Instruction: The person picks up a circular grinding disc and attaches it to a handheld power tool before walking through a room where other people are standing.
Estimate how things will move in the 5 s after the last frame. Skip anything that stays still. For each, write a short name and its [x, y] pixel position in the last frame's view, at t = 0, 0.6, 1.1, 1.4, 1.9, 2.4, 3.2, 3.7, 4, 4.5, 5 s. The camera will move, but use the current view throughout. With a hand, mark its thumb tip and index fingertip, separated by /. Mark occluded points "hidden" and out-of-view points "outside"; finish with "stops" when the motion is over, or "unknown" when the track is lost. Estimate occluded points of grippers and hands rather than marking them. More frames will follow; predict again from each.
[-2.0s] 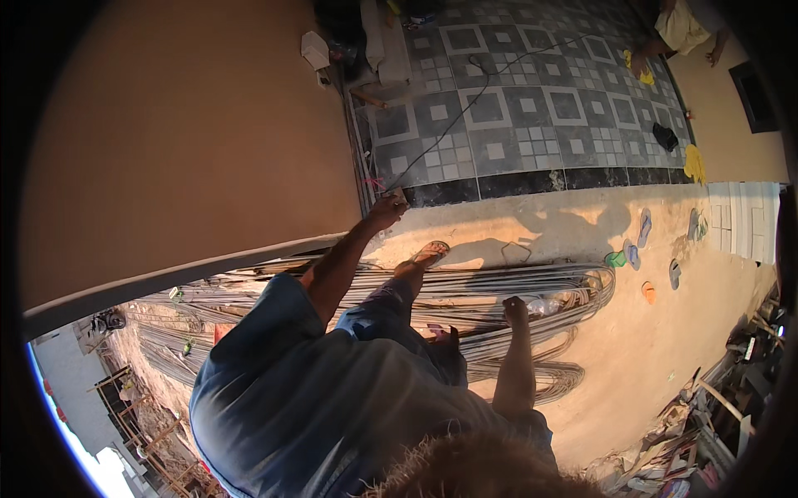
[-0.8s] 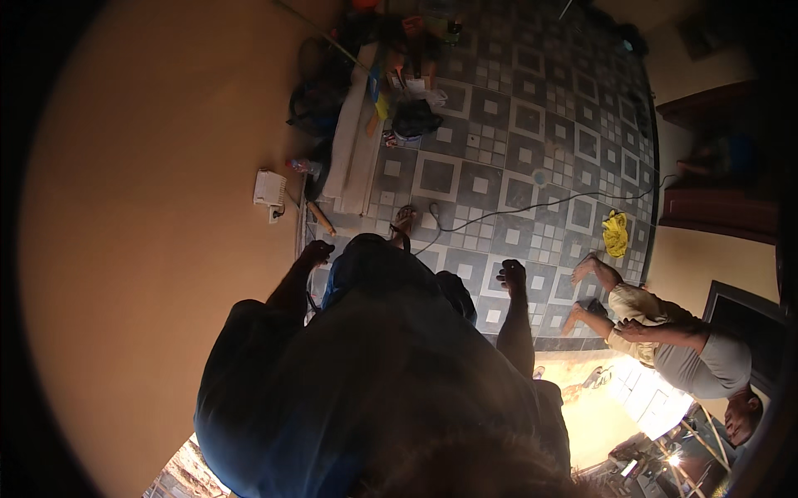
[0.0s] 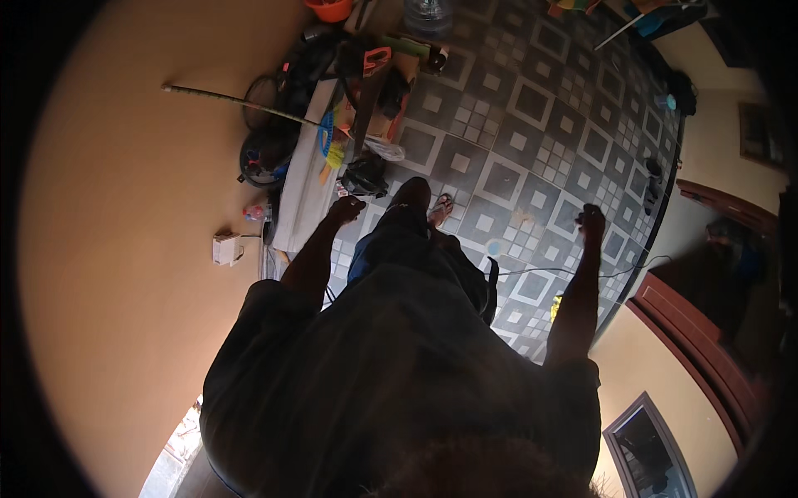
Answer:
dark worn grinding disc: [438, 60] [438, 60] [447, 58] [458, 52] [467, 56] [459, 59] [456, 74] [430, 47] [430, 52] [433, 49] [436, 55]
green cardboard tool box with lid: [411, 54] [411, 54] [411, 54] [411, 54] hidden hidden [432, 51] [426, 47] [427, 46] [420, 43] [420, 43]
left hand: [367, 203]/[363, 203] [444, 99]/[446, 97] [478, 105]/[478, 109] [456, 65]/[454, 68] [461, 58]/[463, 64] [450, 52]/[450, 58] [445, 73]/[459, 77] [430, 41]/[429, 44] [421, 40]/[428, 44] [425, 36]/[431, 42] [430, 45]/[434, 48]
right hand: [587, 207]/[583, 207] [479, 77]/[477, 80] [452, 59]/[453, 63] [469, 48]/[469, 58] [478, 55]/[477, 54] [478, 67]/[472, 63] [431, 54]/[433, 55] [432, 66]/[428, 56] [438, 67]/[433, 57] [419, 50]/[415, 45] [431, 46]/[429, 45]

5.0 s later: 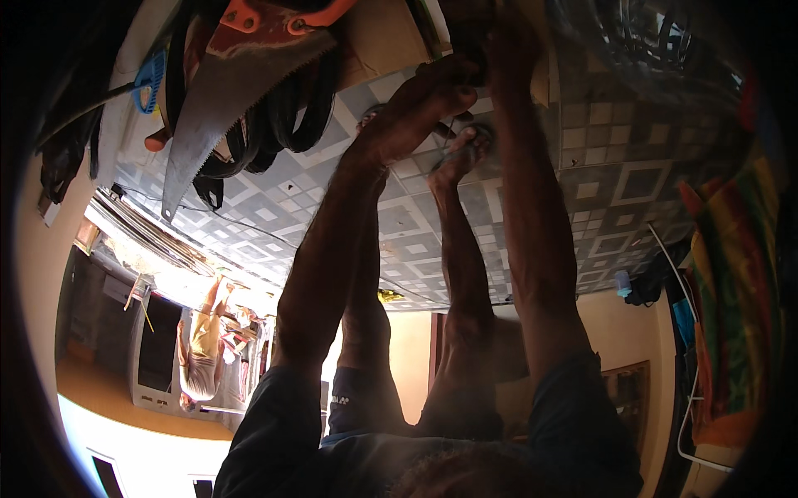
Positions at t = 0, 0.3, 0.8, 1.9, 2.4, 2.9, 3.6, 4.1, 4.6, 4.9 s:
dark worn grinding disc: [444, 126] [446, 126] [456, 109] [451, 90] [457, 96] [471, 95] [483, 47] [473, 62] [541, 358] [616, 420]
small black grinder wrench: hidden hidden hidden hidden hidden [534, 110] [538, 195] [524, 255] [589, 335] [659, 431]
green cardboard tool box with lid: [468, 30] [468, 30] [468, 30] [468, 30] [468, 30] [468, 30] outside [458, 1] stops
left hand: [463, 97]/[473, 82] [473, 99]/[477, 76] [470, 104]/[469, 75] [474, 111]/[469, 61] [481, 116]/[470, 76] [504, 103]/[488, 95] [504, 58]/[500, 36] [485, 69]/[473, 46] [523, 348]/[542, 331] [604, 420]/[601, 397]
right hand: [490, 25]/[494, 14] outside [474, 47]/[473, 32] [468, 44]/[476, 34] [524, 29]/[514, 43] [553, 118]/[539, 115] [562, 202]/[542, 186] [543, 250]/[530, 247] [588, 321]/[548, 326] [679, 441]/[649, 414]

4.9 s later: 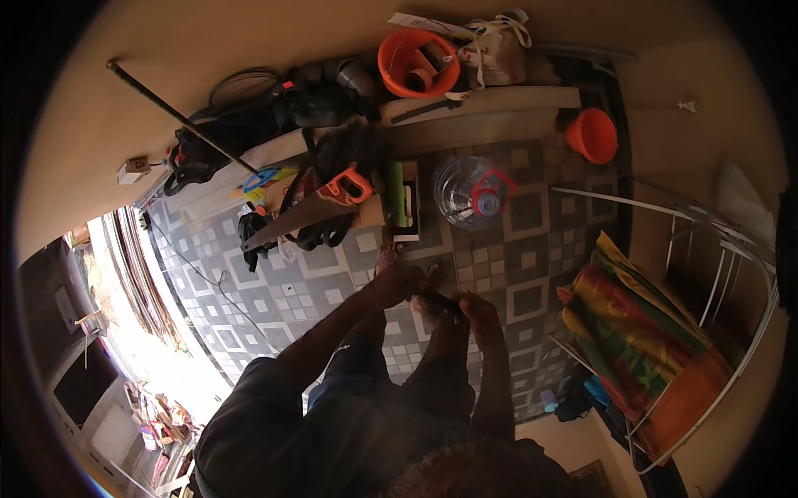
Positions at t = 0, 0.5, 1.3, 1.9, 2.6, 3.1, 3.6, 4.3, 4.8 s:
dark worn grinding disc: [438, 303] [453, 95] hidden hidden hidden hidden hidden hidden hidden
small black grinder wrench: [460, 303] [524, 228] [536, 177] [543, 143] [430, 55] [431, 53] [430, 53] [437, 51] [436, 51]
left hand: [422, 286]/[422, 285] [468, 97]/[465, 96] [423, 74]/[412, 65] [426, 71]/[421, 71] [434, 67]/[425, 66] [434, 67]/[419, 62] [433, 66]/[419, 63] [432, 61]/[424, 59] [432, 62]/[426, 66]
right hand: [466, 296]/[454, 302] [523, 236]/[519, 239] [580, 238]/[577, 239] [538, 144]/[536, 147] [425, 57]/[430, 56] [428, 55]/[436, 53] [427, 56]/[435, 55] [433, 58]/[438, 57] [435, 57]/[439, 58]

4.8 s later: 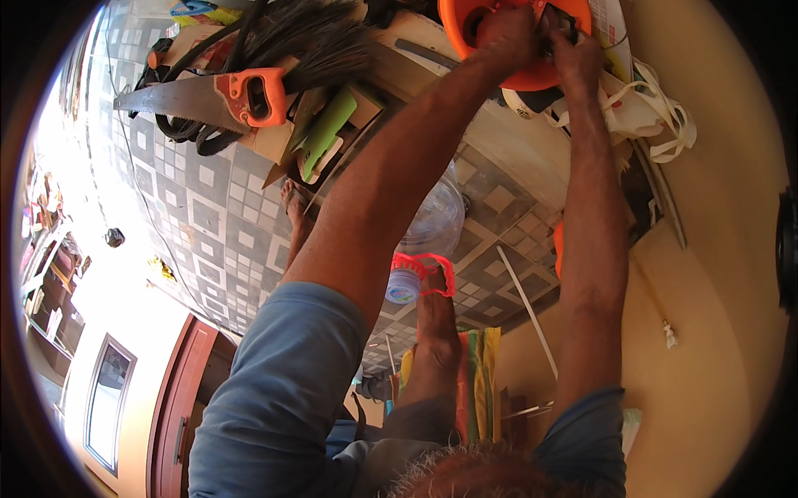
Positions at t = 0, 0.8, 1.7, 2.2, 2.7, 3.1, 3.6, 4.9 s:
red-brown grinding disc with printed label: hidden [519, 167] hidden [74, 367] hidden hidden hidden hidden
small black grinder wrench: [565, 29] [575, 204] [234, 392] [164, 323] [130, 273] [53, 196] hidden hidden
left hand: [543, 32]/[529, 27] [513, 169]/[511, 144] unknown
right hand: [555, 32]/[558, 38] [561, 198]/[550, 195] [228, 398]/[246, 392] [274, 354]/[290, 355] [126, 276]/[140, 277] [79, 222]/[87, 222] unknown

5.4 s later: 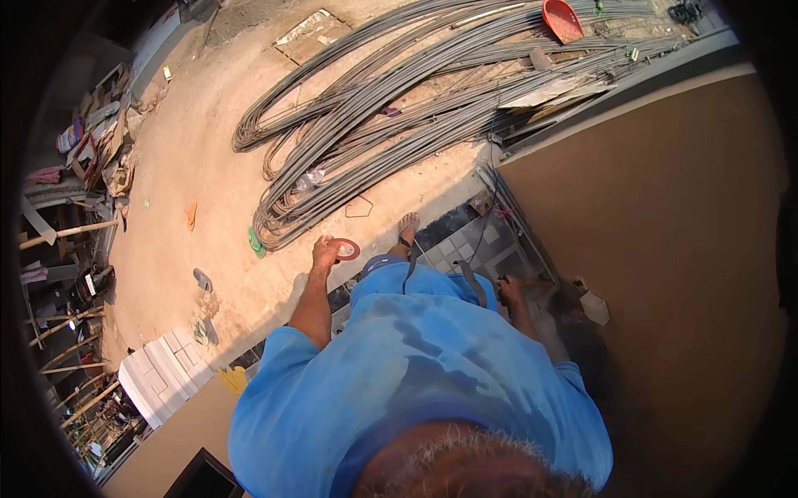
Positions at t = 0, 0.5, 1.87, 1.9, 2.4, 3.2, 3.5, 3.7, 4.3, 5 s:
red-brown grinding disc with printed label: [344, 249] [407, 163] [533, 428] [532, 434] [529, 470] [570, 485] [573, 471] [557, 476] [537, 470] [537, 467]
small black grinder wrench: [503, 280] [493, 310] hidden hidden [441, 496] [570, 492] [594, 463] [600, 438] hidden hidden
left hand: [340, 244]/[335, 237] [412, 156]/[408, 147] [538, 432]/[539, 427] [536, 438]/[538, 433] [535, 470]/[539, 467] [575, 483]/[576, 481] [577, 469]/[577, 465] [561, 474]/[559, 471] [537, 467]/[536, 465] [537, 464]/[536, 462]
right hand: [498, 281]/[499, 283] [492, 308]/[489, 312] [399, 422]/[396, 423] [401, 424]/[398, 425] [445, 493]/[443, 492] [572, 489]/[570, 488] [595, 463]/[593, 461] [601, 438]/[600, 437] [607, 406]/[607, 404] [609, 407]/[608, 406]

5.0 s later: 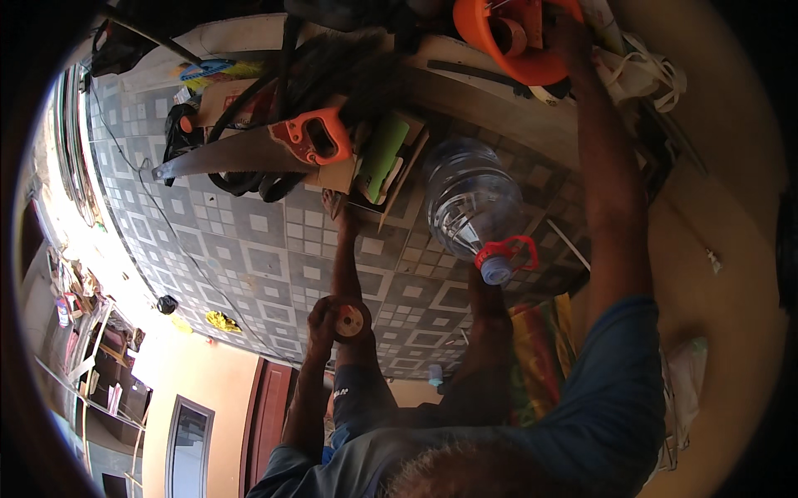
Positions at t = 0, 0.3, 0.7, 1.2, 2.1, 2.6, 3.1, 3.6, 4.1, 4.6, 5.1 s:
red-brown grinding disc with printed label: [348, 320] [344, 319] [353, 314] [358, 308] [380, 300] [524, 131] hidden hidden hidden hidden hidden
plain brown sanding disc: hidden hidden hidden hidden [581, 48] [610, 110] [598, 194] [610, 201] [612, 175] [601, 167] [583, 95]
small black grinder wrench: hidden hidden hidden hidden [587, 111] [604, 165] [592, 237] [603, 242] [609, 222] [604, 213] [607, 149]
left hand: [334, 310]/[338, 301] [331, 309]/[336, 299] [339, 303]/[343, 293] [342, 296]/[346, 287] [368, 286]/[371, 277] [527, 114]/[512, 96] [549, 22]/outside [530, 20]/outside [544, 21]/outside [554, 41]/[538, 8] [562, 77]/[554, 74]
right hand: [554, 14]/[555, 17] [545, 24]/[560, 27] [548, 20]/[555, 17] [539, 40]/[546, 39] [604, 65]/[598, 68] [630, 129]/[623, 132] [611, 210]/[604, 211] [623, 216]/[615, 215] [628, 196]/[617, 194] [619, 186]/[610, 186] [610, 111]/[605, 112]

